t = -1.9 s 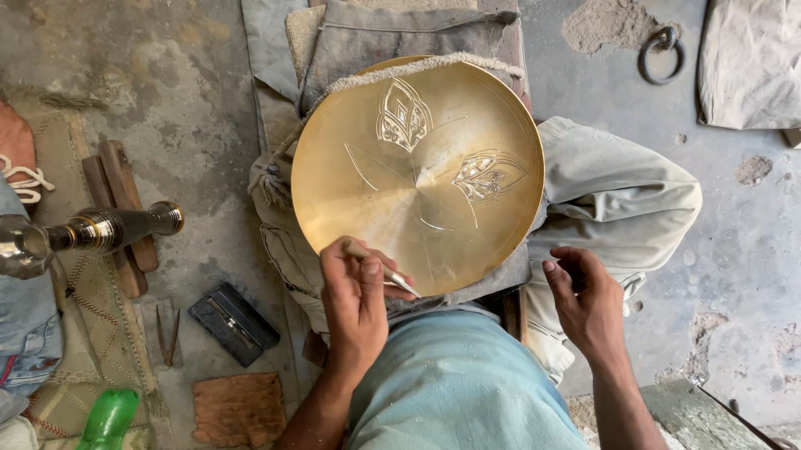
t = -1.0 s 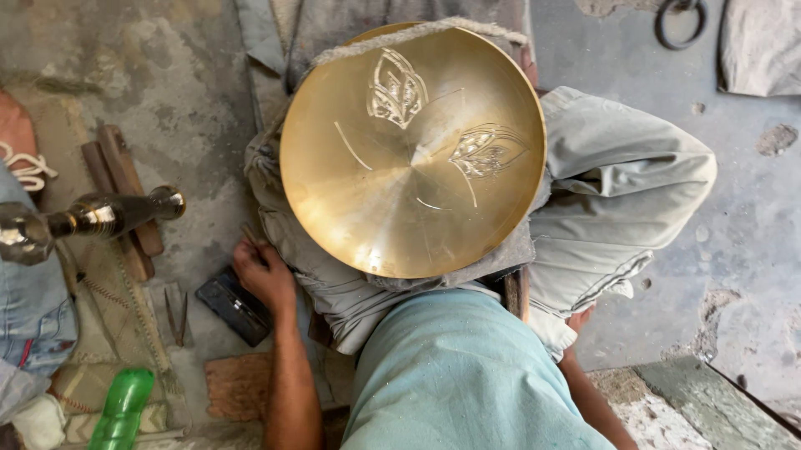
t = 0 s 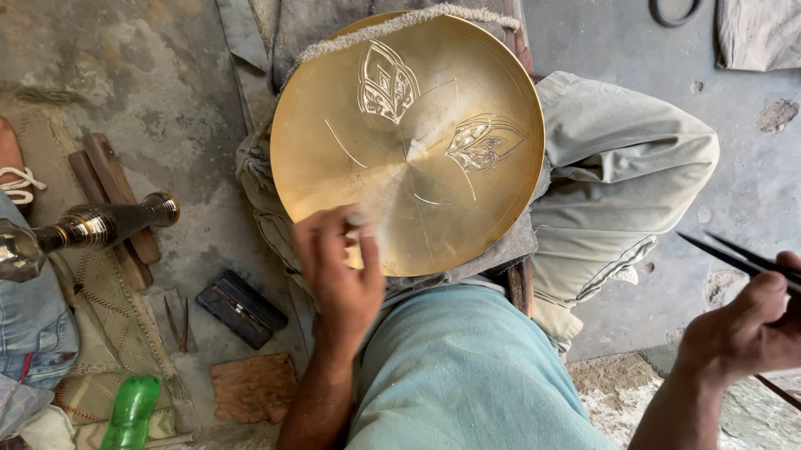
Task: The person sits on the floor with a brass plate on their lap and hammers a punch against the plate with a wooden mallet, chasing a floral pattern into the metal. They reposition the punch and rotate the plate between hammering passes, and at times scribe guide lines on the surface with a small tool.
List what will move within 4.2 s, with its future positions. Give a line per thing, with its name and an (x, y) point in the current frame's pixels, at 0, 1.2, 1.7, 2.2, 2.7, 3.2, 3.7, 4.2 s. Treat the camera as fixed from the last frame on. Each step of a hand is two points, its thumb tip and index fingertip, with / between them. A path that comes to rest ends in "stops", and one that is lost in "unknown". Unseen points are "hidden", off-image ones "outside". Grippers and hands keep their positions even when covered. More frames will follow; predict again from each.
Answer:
pointed metal punch: (353, 229) (429, 218) (429, 219) (417, 210) (375, 223) (494, 309) (497, 242) (494, 236)
large black metal dividers: (748, 262) (495, 263) (489, 265) (509, 271) (616, 283) hidden hidden hidden
left hand: (364, 228)/(354, 207) (444, 235)/(418, 191) (444, 236)/(419, 192) (426, 227)/(411, 198) (381, 232)/(368, 207) (480, 322)/(454, 302) (376, 261)/(352, 242) (367, 261)/(358, 219)
right hand: (796, 269)/(800, 260) (475, 270)/(509, 265) (470, 271)/(502, 271) (487, 281)/(523, 273) (612, 257)/(632, 265) (553, 315)/(536, 248) (480, 234)/(478, 216) (481, 230)/(480, 217)

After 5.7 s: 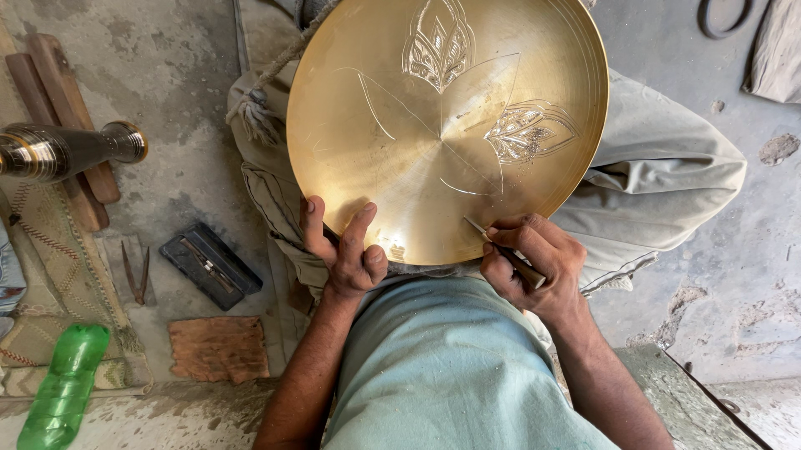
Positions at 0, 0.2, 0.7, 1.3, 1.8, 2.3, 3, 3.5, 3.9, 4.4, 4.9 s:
pointed metal punch: (507, 254) (514, 259) (497, 264) (494, 274) (496, 276) (464, 223) (461, 229) (465, 238) (474, 245) (491, 248) (517, 318)
left hand: (377, 248)/(371, 197) (375, 245)/(369, 197) (375, 245)/(366, 198) (376, 246)/(364, 197) (376, 248)/(366, 197) (377, 246)/(369, 198) (377, 247)/(370, 198) (378, 246)/(370, 199) (377, 246)/(369, 198) (377, 246)/(369, 198) (495, 349)/(496, 307)
right hand: (495, 245)/(495, 239) (498, 245)/(502, 239) (483, 254)/(491, 243) (476, 265)/(484, 257) (484, 269)/(484, 263) (452, 224)/(452, 211) (449, 228)/(451, 221) (460, 241)/(459, 231) (471, 243)/(466, 239) (480, 247)/(475, 249) (503, 330)/(514, 323)

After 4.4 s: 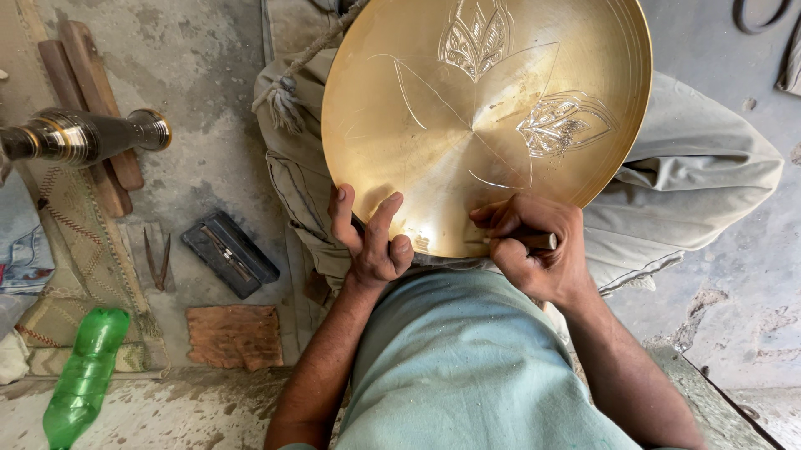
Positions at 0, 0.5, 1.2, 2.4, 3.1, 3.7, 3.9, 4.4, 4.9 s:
pointed metal punch: (519, 241) (544, 313) (417, 204) (483, 159) (505, 145) (512, 150) (513, 158) (521, 160) (546, 167)
wooden mallet stick: hidden hidden hidden (700, 101) (705, 86) (707, 100) (697, 121) (700, 143) (689, 173)
left hand: (403, 236)/(395, 188) (521, 343)/(524, 301) (445, 213)/(425, 192) (518, 169)/(498, 145) (529, 171)/(502, 141) (532, 177)/(506, 151) (533, 180)/(508, 153) (533, 190)/(516, 156) (543, 199)/(544, 161)
right hand: (509, 240)/(504, 242) (529, 325)/(540, 318) (531, 245)/(564, 207) (725, 99)/(724, 57) (724, 110)/(740, 38) (748, 103)/(750, 50) (756, 129)/(740, 79) (727, 159)/(740, 106) (711, 215)/(732, 164)

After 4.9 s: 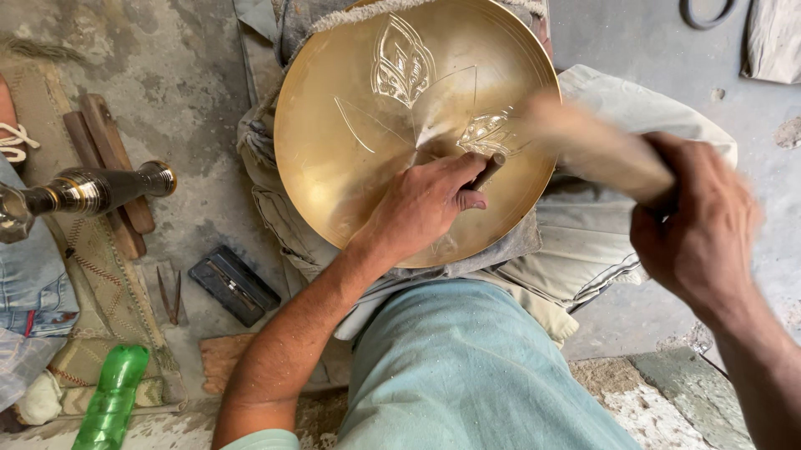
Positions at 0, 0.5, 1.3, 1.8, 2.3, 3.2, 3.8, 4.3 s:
pointed metal punch: (487, 172) (503, 187) (396, 177) (435, 166) (457, 165) (479, 170) (504, 195) (427, 159)
wooden mallet stick: (622, 162) (655, 174) (665, 146) (665, 141) (590, 131) (631, 134) (659, 196) (655, 180)
left hand: (488, 202)/(485, 167) (499, 214)/(508, 177) (420, 187)/(403, 177) (460, 182)/(439, 148) (476, 187)/(458, 155) (486, 197)/(479, 161) (504, 219)/(514, 181) (450, 178)/(430, 161)
right hand: (651, 200)/(656, 150) (630, 231)/(651, 190) (651, 213)/(687, 156) (647, 210)/(686, 151) (643, 147)/(649, 94) (636, 204)/(660, 145) (638, 262)/(663, 213) (638, 238)/(674, 191)

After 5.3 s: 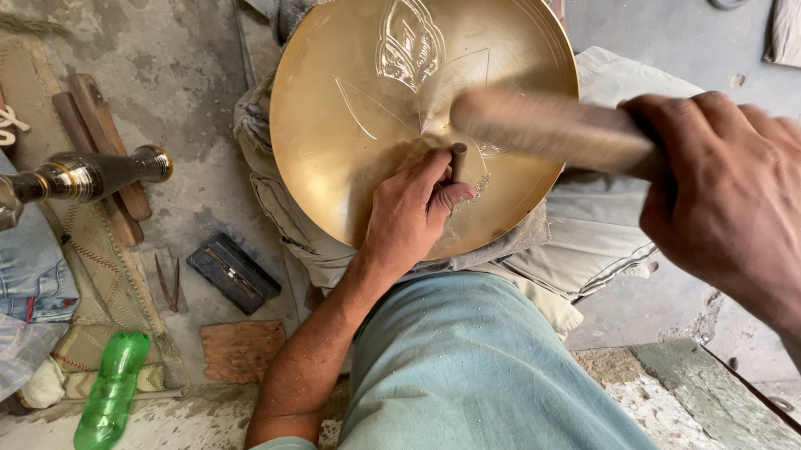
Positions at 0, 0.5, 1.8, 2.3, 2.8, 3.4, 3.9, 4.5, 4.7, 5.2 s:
pointed metal punch: (457, 162) (475, 166) (488, 177) (487, 178) (480, 185) (478, 189) (351, 159) (402, 145) stops
wooden mallet stick: (588, 138) (618, 131) (627, 177) (602, 197) (585, 213) (618, 176) (608, 158) (567, 119) (544, 96) (551, 130)
left hand: (477, 190)/(456, 156) (484, 195)/(472, 157) (489, 206)/(491, 164) (487, 207)/(487, 171) (481, 211)/(479, 180) (473, 214)/(477, 182) (376, 164)/(357, 153) (411, 171)/(399, 126) (401, 168)/(407, 133) (410, 167)/(398, 130)
right hand: (649, 163)/(645, 105) (659, 189)/(669, 125) (639, 247)/(677, 198) (639, 255)/(672, 202) (635, 260)/(648, 211) (624, 263)/(638, 208) (622, 243)/(652, 163) (621, 161)/(632, 94) (580, 159)/(610, 89) (584, 135)/(592, 75)

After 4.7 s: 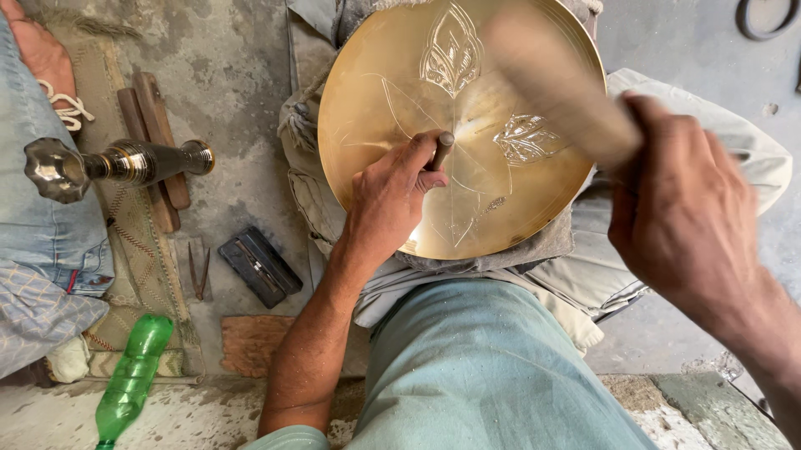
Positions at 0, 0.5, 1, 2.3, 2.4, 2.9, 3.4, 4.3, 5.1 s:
pointed metal punch: (439, 151) (437, 150) (433, 155) (413, 165) (412, 164) (409, 175) (406, 190) (427, 171) (421, 172)
wooden mallet stick: (582, 106) (587, 139) (588, 137) (524, 87) (555, 111) (553, 109) (548, 116) (593, 130) (525, 80)
left hand: (434, 171)/(444, 137) (444, 171)/(436, 134) (445, 175)/(430, 142) (433, 182)/(411, 156) (432, 182)/(409, 157) (433, 186)/(410, 177) (430, 191)/(406, 193) (449, 190)/(424, 169) (442, 194)/(420, 170)
right hand: (615, 169)/(649, 100) (620, 146)/(631, 87) (620, 151)/(613, 94) (593, 113)/(578, 59) (589, 100)/(569, 49) (578, 96)/(532, 62) (560, 109)/(529, 80) (638, 153)/(615, 90) (583, 123)/(559, 78)

